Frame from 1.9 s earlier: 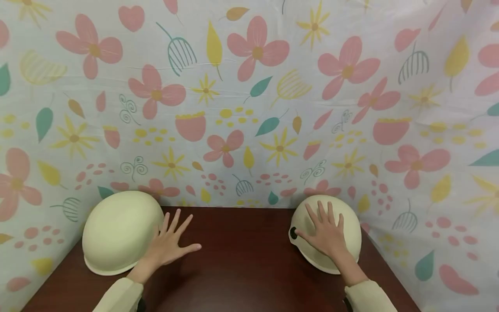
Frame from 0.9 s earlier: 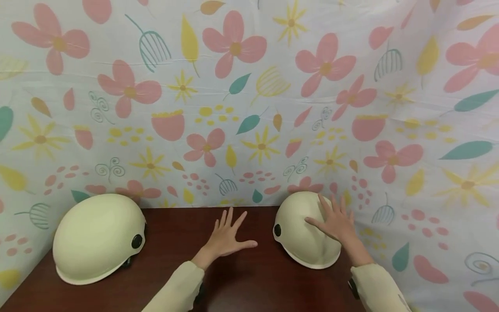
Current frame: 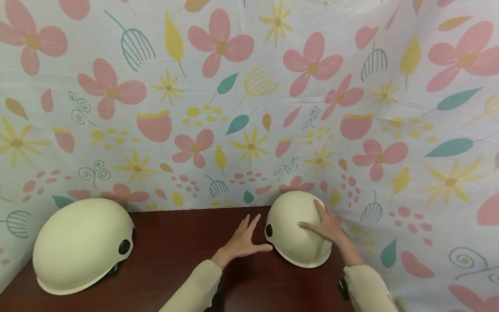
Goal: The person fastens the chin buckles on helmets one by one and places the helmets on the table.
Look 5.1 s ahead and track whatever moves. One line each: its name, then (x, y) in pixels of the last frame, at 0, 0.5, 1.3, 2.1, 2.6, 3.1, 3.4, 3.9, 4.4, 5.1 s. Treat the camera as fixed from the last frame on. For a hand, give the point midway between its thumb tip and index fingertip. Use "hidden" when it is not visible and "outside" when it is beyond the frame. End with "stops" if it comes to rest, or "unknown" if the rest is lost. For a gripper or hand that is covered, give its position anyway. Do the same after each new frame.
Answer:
cream helmet with black chin straps: (299, 229) (294, 229) (279, 232) (265, 234) (261, 235) (249, 239) (245, 239) (236, 238) (227, 235) (210, 229)
right hand: (316, 211) (312, 213) (297, 215) (282, 217) (279, 219) (267, 222) (266, 221) (262, 217) (256, 217) (245, 219)

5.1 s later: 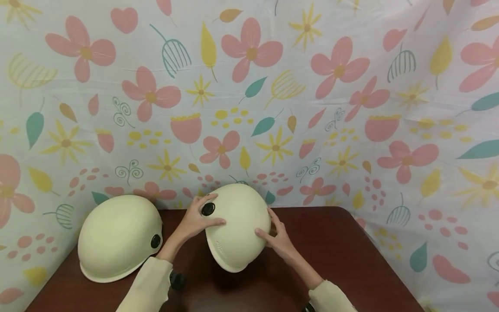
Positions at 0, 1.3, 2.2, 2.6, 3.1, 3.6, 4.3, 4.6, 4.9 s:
left hand: (230, 208) (235, 204) (235, 206) (236, 206) (237, 204) (237, 204) (238, 205) (240, 205) (242, 205)
right hand: (270, 218) (264, 207) (266, 207) (270, 208) (265, 213) (265, 211) (262, 199) (255, 202) (257, 203)

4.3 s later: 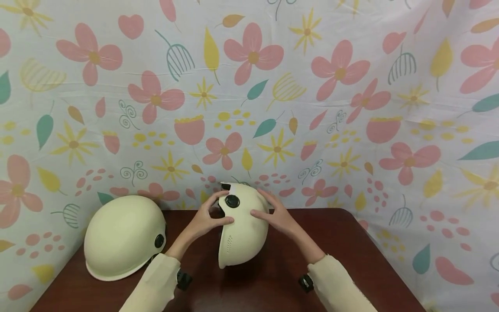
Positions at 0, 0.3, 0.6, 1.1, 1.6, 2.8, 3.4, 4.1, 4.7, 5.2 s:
cream helmet with black chin straps: (242, 224) (244, 224) (244, 223) (223, 223) stops
left hand: (240, 205) (242, 205) (244, 205) (254, 222) (256, 225) (261, 226) (263, 231) (258, 231) (248, 226) (232, 222)
right hand: (263, 200) (257, 202) (259, 204) (257, 212) (258, 216) (259, 222) (262, 225) (263, 229) stops

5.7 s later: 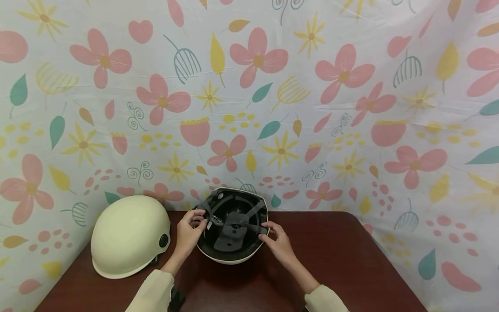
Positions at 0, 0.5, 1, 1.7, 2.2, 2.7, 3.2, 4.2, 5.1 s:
cream helmet with black chin straps: (232, 225) (231, 225) (233, 226) (231, 226) (232, 226) (233, 227) (236, 229) (240, 230) (242, 234)
left hand: (214, 216) (209, 214) (208, 217) (209, 219) (209, 220) (210, 221) (213, 222) (217, 225) (219, 229)
right hand: (269, 230) (268, 231) (271, 232) (271, 230) (272, 229) (274, 230) (277, 234) (277, 233) (269, 217)

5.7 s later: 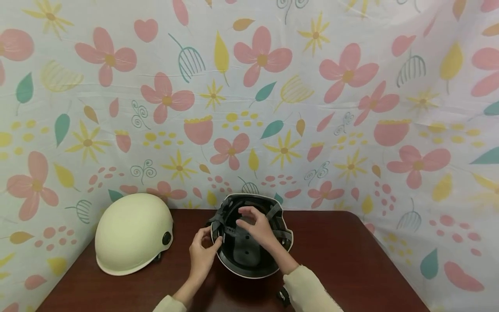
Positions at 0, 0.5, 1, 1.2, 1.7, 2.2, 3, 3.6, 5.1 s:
left hand: (226, 232) (226, 232) (227, 233) (228, 233) (228, 233) (228, 233) (227, 233) (221, 228) (219, 223)
right hand: (246, 215) (232, 220) (229, 224) (229, 225) (232, 221) (238, 214) (243, 210) (247, 212) (249, 215)

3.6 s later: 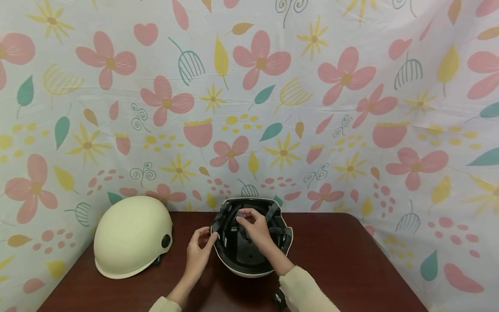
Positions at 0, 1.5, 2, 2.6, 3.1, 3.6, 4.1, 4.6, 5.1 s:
left hand: (221, 230) (219, 226) (219, 228) (212, 220) (214, 215) (213, 208) (223, 206) (232, 211) (237, 218)

